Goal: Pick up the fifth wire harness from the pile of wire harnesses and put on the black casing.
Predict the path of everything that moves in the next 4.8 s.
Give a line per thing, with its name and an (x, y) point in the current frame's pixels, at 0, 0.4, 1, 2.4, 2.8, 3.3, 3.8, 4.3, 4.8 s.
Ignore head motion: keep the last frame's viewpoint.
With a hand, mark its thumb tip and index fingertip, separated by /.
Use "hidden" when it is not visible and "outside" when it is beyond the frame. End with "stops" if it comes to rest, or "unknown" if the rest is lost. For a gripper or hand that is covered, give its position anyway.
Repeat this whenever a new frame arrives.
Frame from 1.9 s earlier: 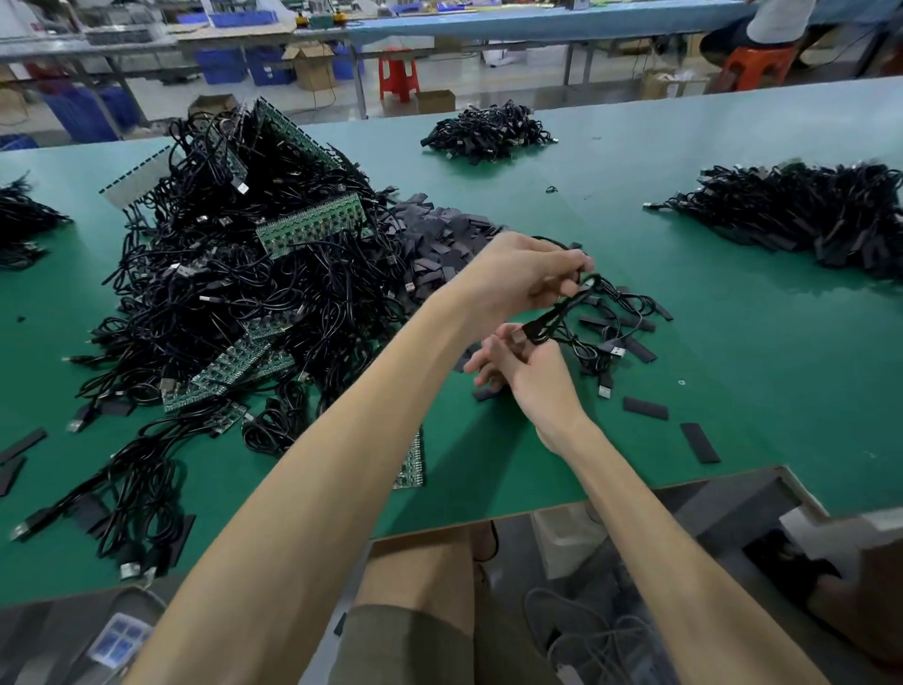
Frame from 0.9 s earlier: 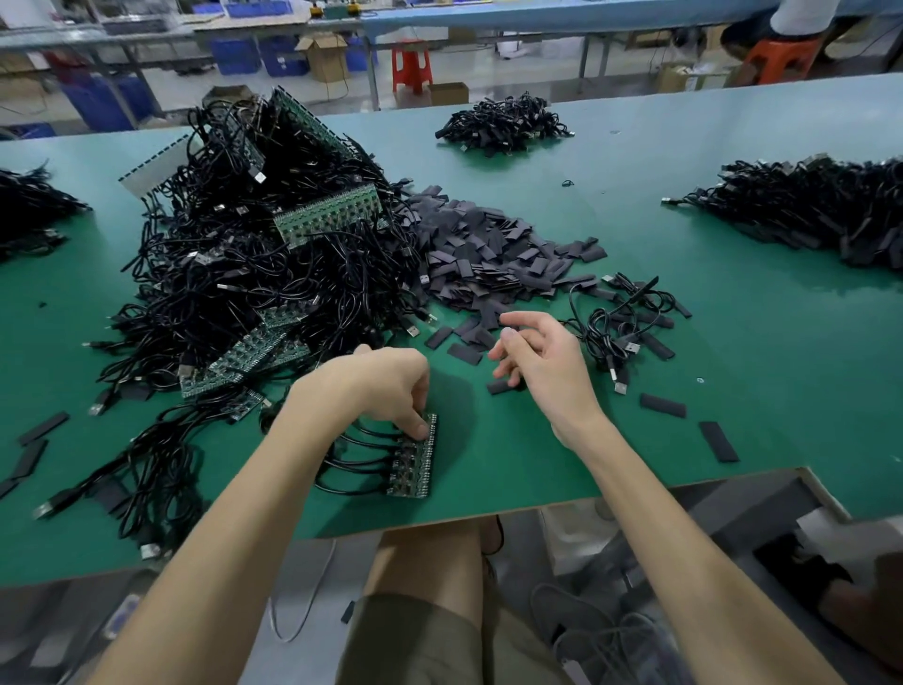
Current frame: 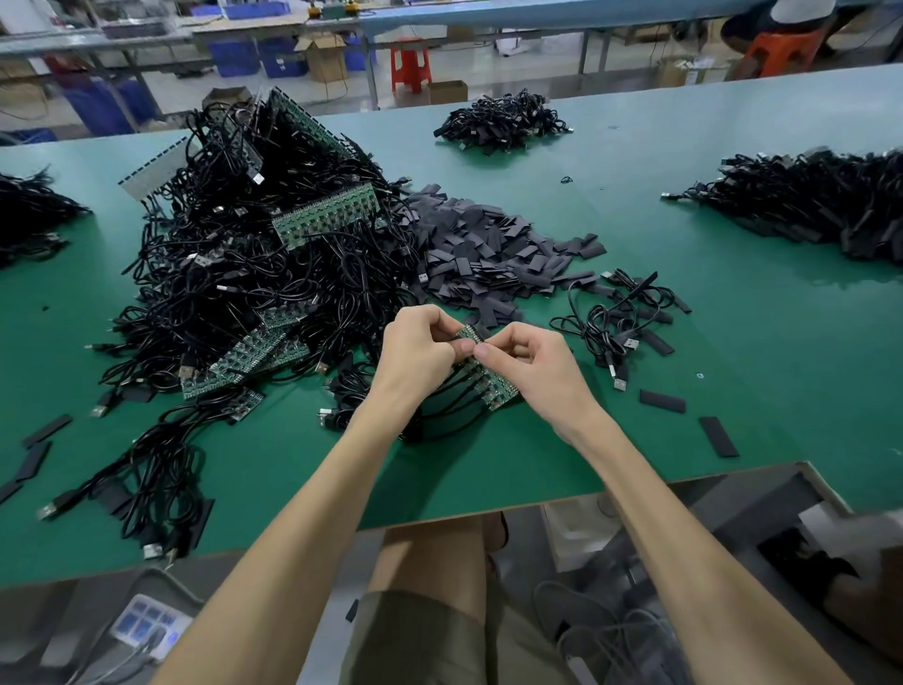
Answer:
green circuit board panel with black cables: (488, 377) (494, 379) (495, 383) (457, 406) (401, 438) stops
black USB wire harness with small circuit board: hidden hidden hidden (457, 365) (498, 397) (484, 413) (489, 420) (488, 442) (482, 439)
flat black casing sleeve: hidden hidden hidden hidden (494, 373) (494, 370) (487, 369) (486, 367) (477, 352)
left hand: (469, 346)/(458, 338) (478, 341)/(473, 342) (465, 346)/(468, 343) (483, 260)/(488, 268) (486, 303)/(485, 302) (444, 346)/(439, 347) (461, 362)/(453, 354) (473, 370)/(467, 372) (459, 360)/(456, 372)
right hand: (474, 350)/(481, 356) (480, 350)/(488, 357) (481, 352)/(493, 362) (461, 380)/(459, 374) (519, 325)/(516, 315) (457, 376)/(476, 352) (481, 349)/(492, 334) (480, 347)/(489, 335) (468, 363)/(469, 341)

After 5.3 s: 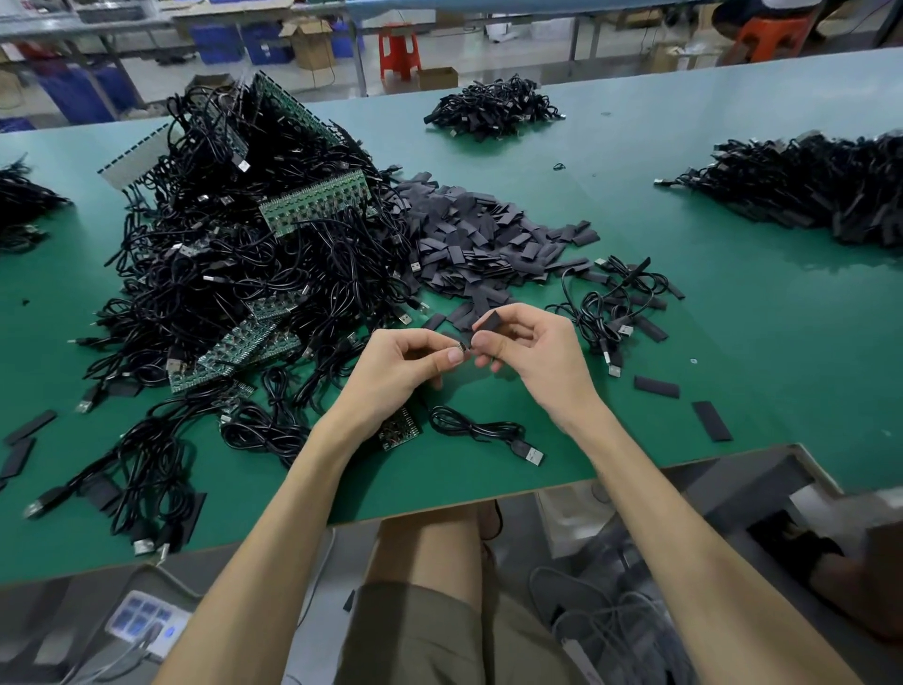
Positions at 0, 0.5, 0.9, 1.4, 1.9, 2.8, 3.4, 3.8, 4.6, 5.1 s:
flat black casing sleeve: (487, 328) (488, 326) (485, 329) (482, 331) (482, 332) (482, 332) (482, 342) (482, 345) stops
right hand: (471, 339)/(477, 332) (473, 335)/(477, 334) (474, 337)/(477, 337) (468, 342)/(470, 341) (467, 347)/(472, 337) (469, 346)/(472, 338) (467, 352)/(468, 342) (466, 357)/(466, 344) stops

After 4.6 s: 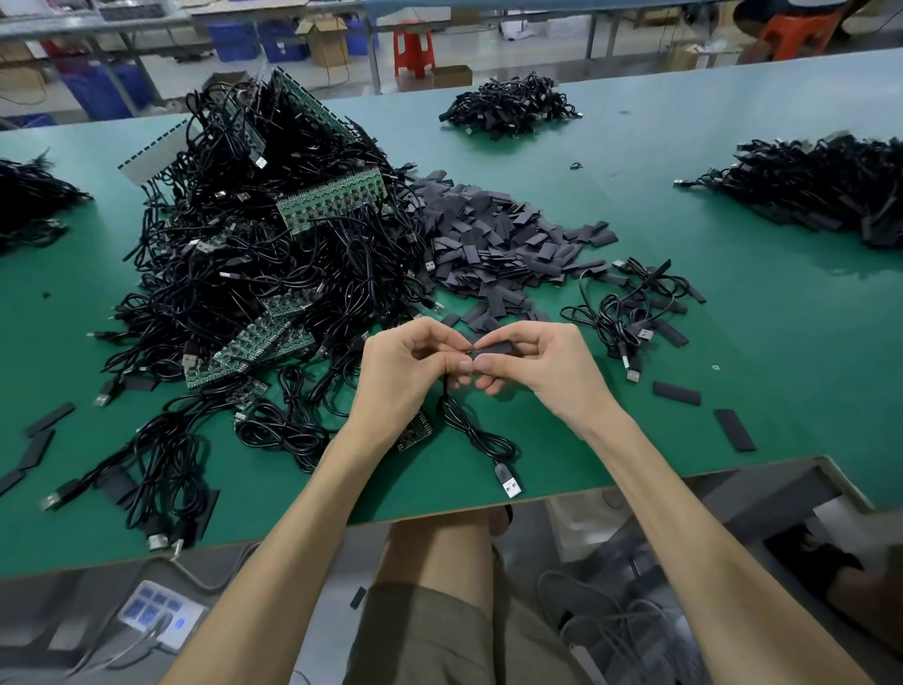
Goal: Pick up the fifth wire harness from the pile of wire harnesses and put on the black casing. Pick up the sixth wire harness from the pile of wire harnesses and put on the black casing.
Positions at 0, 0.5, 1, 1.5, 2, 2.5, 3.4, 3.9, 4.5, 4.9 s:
green circuit board panel with black cables: (415, 431) (415, 431) (415, 431) (415, 431) (415, 431) (415, 431) (415, 431) (415, 431) (421, 421) (481, 363)
black USB wire harness with small circuit board: (476, 429) (473, 429) (471, 429) (462, 428) (461, 433) (461, 435) (549, 304) (595, 327) stops
flat black casing sleeve: (491, 350) (490, 349) (491, 350) (490, 346) (491, 349) (484, 348) (596, 205) hidden hidden hidden
left hand: (462, 361)/(461, 350) (462, 359)/(458, 354) (456, 359)/(458, 356) (448, 355)/(459, 351) (456, 356)/(462, 351) (465, 356)/(466, 348) (542, 246)/(543, 277) (500, 304)/(497, 299) (423, 414)/(414, 379) (475, 339)/(465, 328)
right hand: (476, 365)/(476, 349) (477, 361)/(480, 348) (477, 362)/(478, 351) (480, 356)/(479, 348) (477, 362)/(477, 351) (488, 340)/(479, 343) (517, 312)/(503, 324) (501, 321)/(495, 334) (491, 328)/(485, 338) (475, 351)/(476, 348)

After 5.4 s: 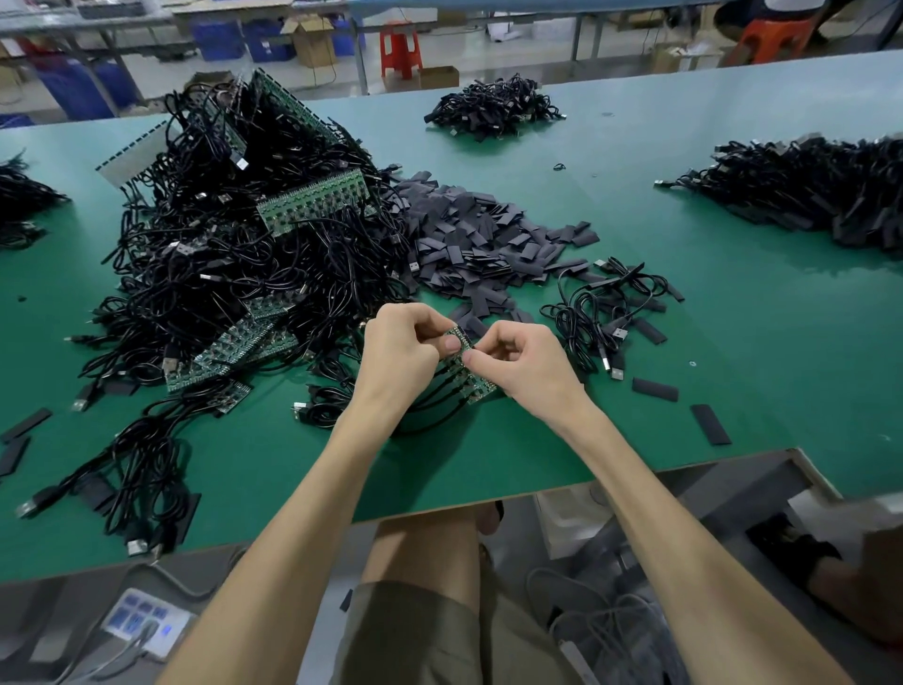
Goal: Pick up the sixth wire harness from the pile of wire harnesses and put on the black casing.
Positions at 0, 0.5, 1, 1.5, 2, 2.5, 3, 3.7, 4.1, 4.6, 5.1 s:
green circuit board panel with black cables: (470, 370) (478, 377) (476, 377) (478, 381) (477, 380) (481, 388) (487, 388) (486, 386) (484, 382) stops
left hand: (450, 343)/(454, 337) (450, 346)/(453, 339) (455, 347)/(455, 345) (461, 354)/(456, 351) (455, 344)/(456, 346) (453, 351)/(458, 348) (452, 348)/(460, 343) (443, 357)/(457, 343) (450, 343)/(460, 343) (461, 335)/(464, 340) (467, 321)/(463, 325)
right hand: (464, 358)/(479, 369) (468, 357)/(484, 369) (469, 357)/(480, 368) (468, 351)/(472, 357) (464, 351)/(469, 360) (469, 359)/(483, 365) (477, 360)/(491, 364) (474, 354)/(492, 361) (468, 354)/(484, 356) (468, 345)/(480, 347) (468, 339)/(473, 348)

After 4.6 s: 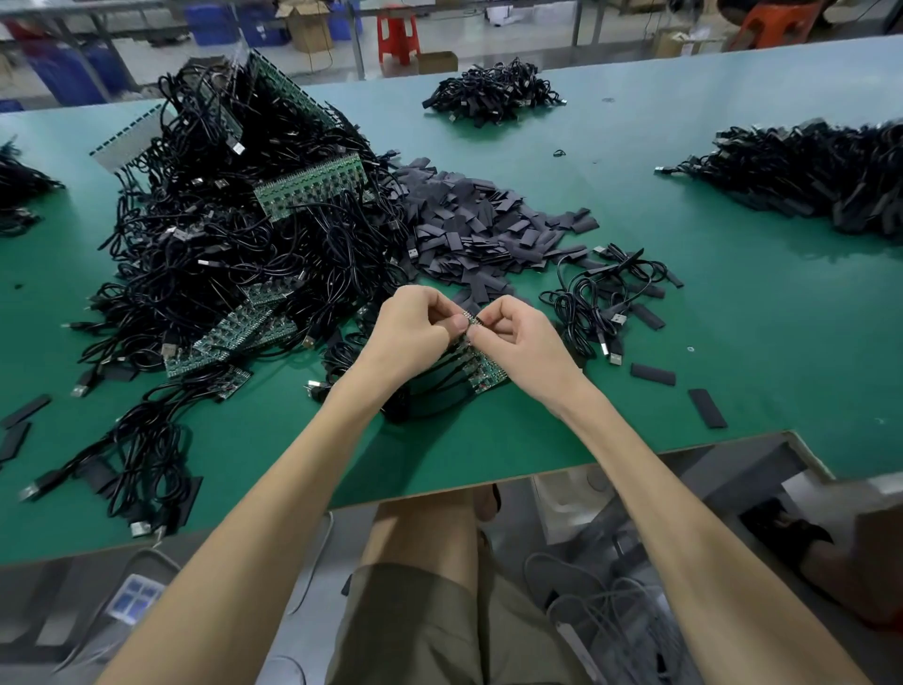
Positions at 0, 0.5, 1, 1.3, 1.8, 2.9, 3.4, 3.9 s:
black USB wire harness with small circuit board: hidden hidden hidden hidden hidden (447, 318) (477, 307) (472, 346)
left hand: (460, 320)/(463, 326) (466, 306)/(463, 310) (460, 327)/(463, 324) (463, 327)/(463, 322) (467, 335)/(467, 325) (457, 294)/(454, 288) (477, 220)/(472, 221) (456, 269)/(444, 272)
right hand: (467, 331)/(479, 333) (467, 324)/(472, 333) (475, 318)/(479, 319) (471, 325)/(492, 330) (476, 330)/(497, 334) (457, 339)/(472, 342) (508, 333)/(473, 289) (514, 276)/(479, 298)

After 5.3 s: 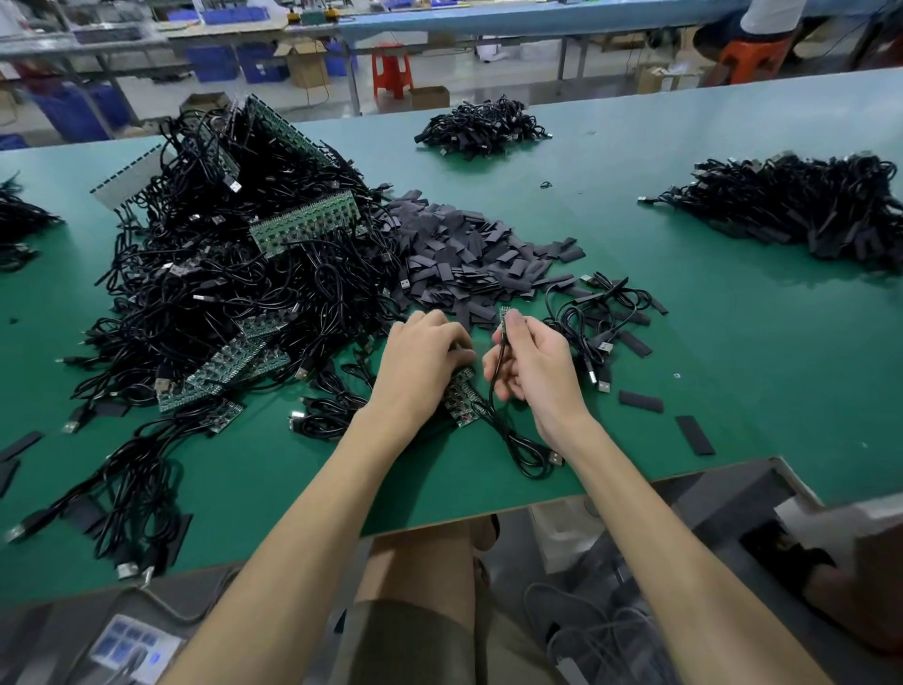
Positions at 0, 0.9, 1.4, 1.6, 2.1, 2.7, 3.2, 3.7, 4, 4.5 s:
green circuit board panel with black cables: (460, 398) (425, 424) stops
flat black casing sleeve: hidden (424, 364) (441, 369) (442, 366) (445, 361) (439, 347) (434, 339) stops
left hand: (472, 351)/(469, 345) (423, 348)/(424, 357) (450, 347)/(443, 353) (450, 347)/(447, 357) (447, 346)/(449, 353) (434, 347)/(441, 347) (426, 342)/(435, 341) (433, 343)/(443, 329) (426, 342)/(439, 332) (425, 344)/(438, 337)
right hand: (511, 312)/(497, 346) (464, 346)/(463, 359) (457, 362)/(457, 357) (457, 361)/(459, 361) (459, 359)/(461, 355) (466, 348)/(452, 335) (478, 335)/(464, 368) (473, 346)/(480, 340) (473, 349)/(478, 346) (476, 345)/(476, 349)

